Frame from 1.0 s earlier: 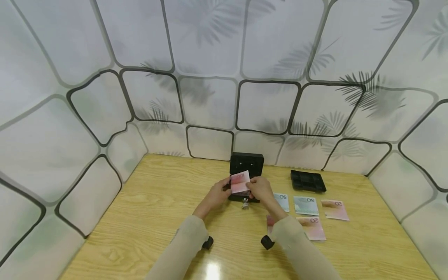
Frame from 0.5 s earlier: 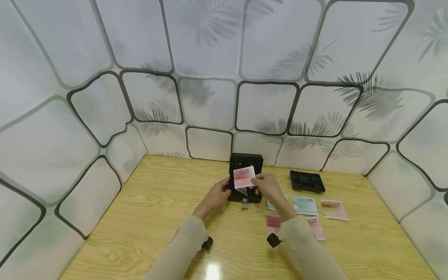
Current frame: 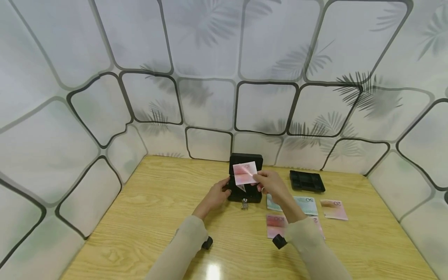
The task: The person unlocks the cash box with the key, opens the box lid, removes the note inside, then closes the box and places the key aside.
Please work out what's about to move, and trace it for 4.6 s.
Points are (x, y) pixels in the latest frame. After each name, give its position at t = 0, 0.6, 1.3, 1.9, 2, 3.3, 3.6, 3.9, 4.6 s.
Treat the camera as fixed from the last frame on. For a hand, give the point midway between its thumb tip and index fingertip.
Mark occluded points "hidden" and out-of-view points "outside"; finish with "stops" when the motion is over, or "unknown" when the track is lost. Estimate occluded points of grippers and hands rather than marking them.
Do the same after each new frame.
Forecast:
pink 100 banknote: (245, 173) (276, 177) (337, 197) (356, 222) (353, 224) hidden (342, 235) stops
right hand: (253, 176) (285, 181) (344, 203) (365, 228) (362, 230) unknown

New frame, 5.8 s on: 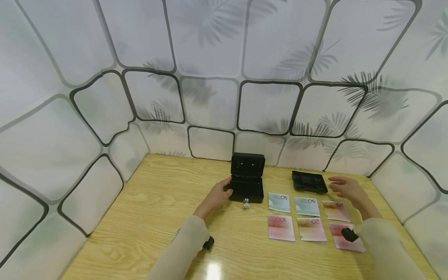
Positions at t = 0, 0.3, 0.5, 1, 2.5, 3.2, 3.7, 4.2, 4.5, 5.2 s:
black coin tray: (309, 182) (309, 182) (310, 183) (309, 183) (306, 175) (280, 181) (259, 185) (248, 185) stops
right hand: (329, 181) (325, 181) (322, 182) (318, 185) (313, 178) (289, 183) (269, 185) (260, 184) stops

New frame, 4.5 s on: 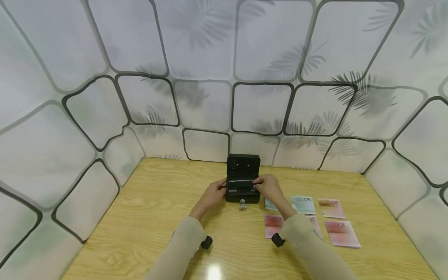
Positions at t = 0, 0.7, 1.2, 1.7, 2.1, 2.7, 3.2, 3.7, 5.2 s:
left hand: (227, 182) (228, 181) (228, 183) (228, 183) (228, 183) (227, 179) (226, 158) (229, 154) (230, 180)
right hand: (253, 185) (252, 186) (252, 186) (252, 187) (252, 187) (254, 181) (263, 158) (258, 155) (256, 184)

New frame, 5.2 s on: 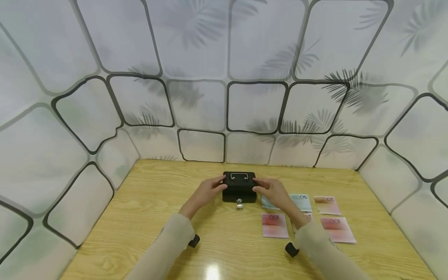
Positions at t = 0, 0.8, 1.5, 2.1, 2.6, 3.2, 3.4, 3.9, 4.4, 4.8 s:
right hand: (252, 183) (252, 188) (252, 189) (247, 203) (241, 209) stops

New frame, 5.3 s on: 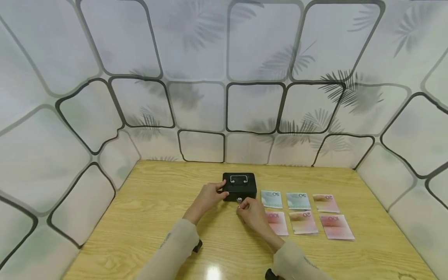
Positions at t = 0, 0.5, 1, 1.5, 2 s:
small silver key: (239, 205) (236, 208) (238, 210) (232, 220) (231, 220)
right hand: (239, 210) (239, 213) (240, 216) (235, 222) (236, 222)

